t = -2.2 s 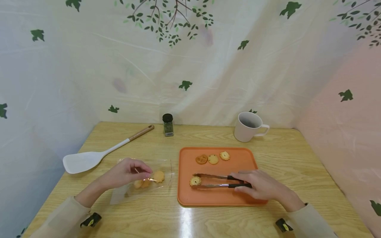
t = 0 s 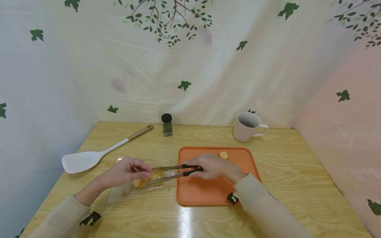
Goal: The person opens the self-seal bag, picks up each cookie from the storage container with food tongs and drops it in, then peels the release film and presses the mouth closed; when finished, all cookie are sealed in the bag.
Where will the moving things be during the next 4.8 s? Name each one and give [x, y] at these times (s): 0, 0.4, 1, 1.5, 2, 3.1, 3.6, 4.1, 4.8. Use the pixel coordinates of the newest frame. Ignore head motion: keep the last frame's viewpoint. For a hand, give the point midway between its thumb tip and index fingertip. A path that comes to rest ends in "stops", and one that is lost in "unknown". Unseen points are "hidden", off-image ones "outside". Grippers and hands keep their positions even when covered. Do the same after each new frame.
metal tongs with black handle: [176, 172] [184, 169] [209, 165] [235, 160] [246, 161] [249, 162] [249, 162] [245, 163] [216, 170]
pale scalloped cookie: [223, 155] [223, 155] [223, 155] [223, 155] [223, 155] [223, 156] [223, 156] [217, 158] [187, 171]
right hand: [187, 175] [195, 170] [220, 166] [244, 163] [255, 165] [258, 166] [258, 166] [254, 167] [226, 170]

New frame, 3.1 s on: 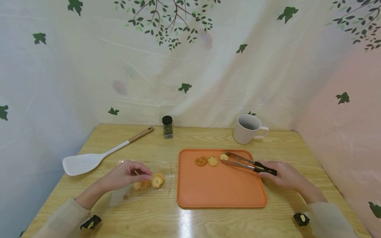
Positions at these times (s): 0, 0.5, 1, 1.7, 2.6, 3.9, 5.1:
metal tongs with black handle: [249, 164] [250, 164] [245, 165] [217, 172] [180, 168] [184, 170] [234, 163]
pale scalloped cookie: [224, 157] [224, 158] [218, 159] [188, 172] [157, 173] [160, 174] [160, 174]
right hand: [258, 168] [258, 169] [254, 169] [227, 172] [191, 172] [195, 172] [244, 167]

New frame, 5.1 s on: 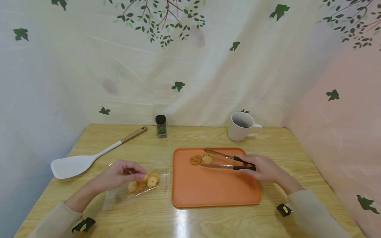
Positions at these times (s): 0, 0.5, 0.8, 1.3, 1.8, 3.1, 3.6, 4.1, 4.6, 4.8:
metal tongs with black handle: [229, 162] [230, 164] [230, 164] [230, 165] [230, 165] [189, 173] [177, 174] [173, 174] [174, 176] [178, 174]
golden chocolate-chip cookie: [207, 159] [207, 159] [207, 160] [207, 160] [207, 161] [164, 176] [153, 179] [151, 178] [151, 181] [151, 182]
right hand: [238, 166] [239, 167] [239, 169] [239, 168] [240, 167] [201, 172] [189, 176] [184, 177] [186, 177] [187, 175]

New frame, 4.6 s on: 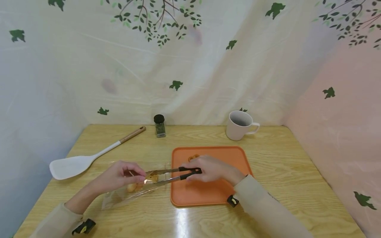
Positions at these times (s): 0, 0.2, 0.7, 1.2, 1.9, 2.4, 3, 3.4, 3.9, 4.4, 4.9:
metal tongs with black handle: [173, 175] [176, 173] [188, 170] [210, 160] [215, 160] [216, 162] [216, 164] [218, 164] [219, 164] [193, 169] [174, 171]
brown smiley-face cookie: [193, 157] [193, 157] [193, 157] [193, 157] [193, 157] [192, 160] [194, 162] [197, 162] [197, 163] [169, 171] [152, 174]
right hand: [184, 176] [186, 174] [199, 169] [220, 162] [226, 162] [225, 164] [226, 165] [229, 165] [228, 165] [205, 169] [184, 172]

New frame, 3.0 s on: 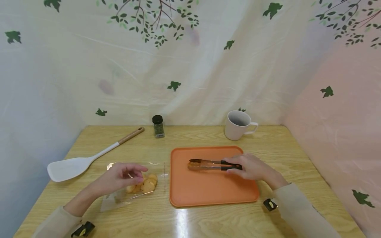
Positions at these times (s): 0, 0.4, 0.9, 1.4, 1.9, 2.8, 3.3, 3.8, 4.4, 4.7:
metal tongs with black handle: [215, 165] [218, 165] [218, 165] [193, 171] [173, 173] [170, 176] [178, 172] [198, 169] [244, 162] [263, 160]
brown smiley-face cookie: [193, 164] [196, 164] [197, 164] [169, 174] [152, 177] [150, 179] [156, 187] stops
right hand: [225, 166] [228, 166] [228, 166] [204, 170] [184, 174] [180, 177] [188, 174] [208, 169] [250, 164] [270, 166]

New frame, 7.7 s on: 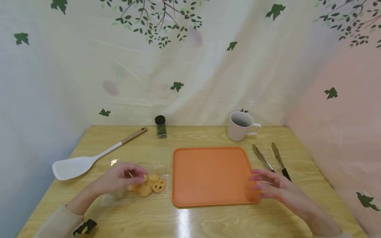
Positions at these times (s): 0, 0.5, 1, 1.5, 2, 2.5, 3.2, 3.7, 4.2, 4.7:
clear self-seal bag with cookies: [135, 187] [137, 185] [137, 185] [138, 184] [137, 184] [149, 181] [176, 169] [205, 183] [205, 184] [202, 191]
brown smiley-face cookie: [159, 186] [159, 186] [159, 186] [159, 186] [159, 186] [162, 179] [183, 166] [203, 191] [198, 199] [193, 207]
left hand: [146, 178] [151, 165] [160, 159] [162, 163] [159, 164] [154, 161] [150, 152] [180, 169] [184, 176] [183, 176]
right hand: [255, 178] [205, 191] [163, 211] [155, 201] [152, 202] [156, 195] [193, 155] [223, 162] [229, 166] [223, 164]

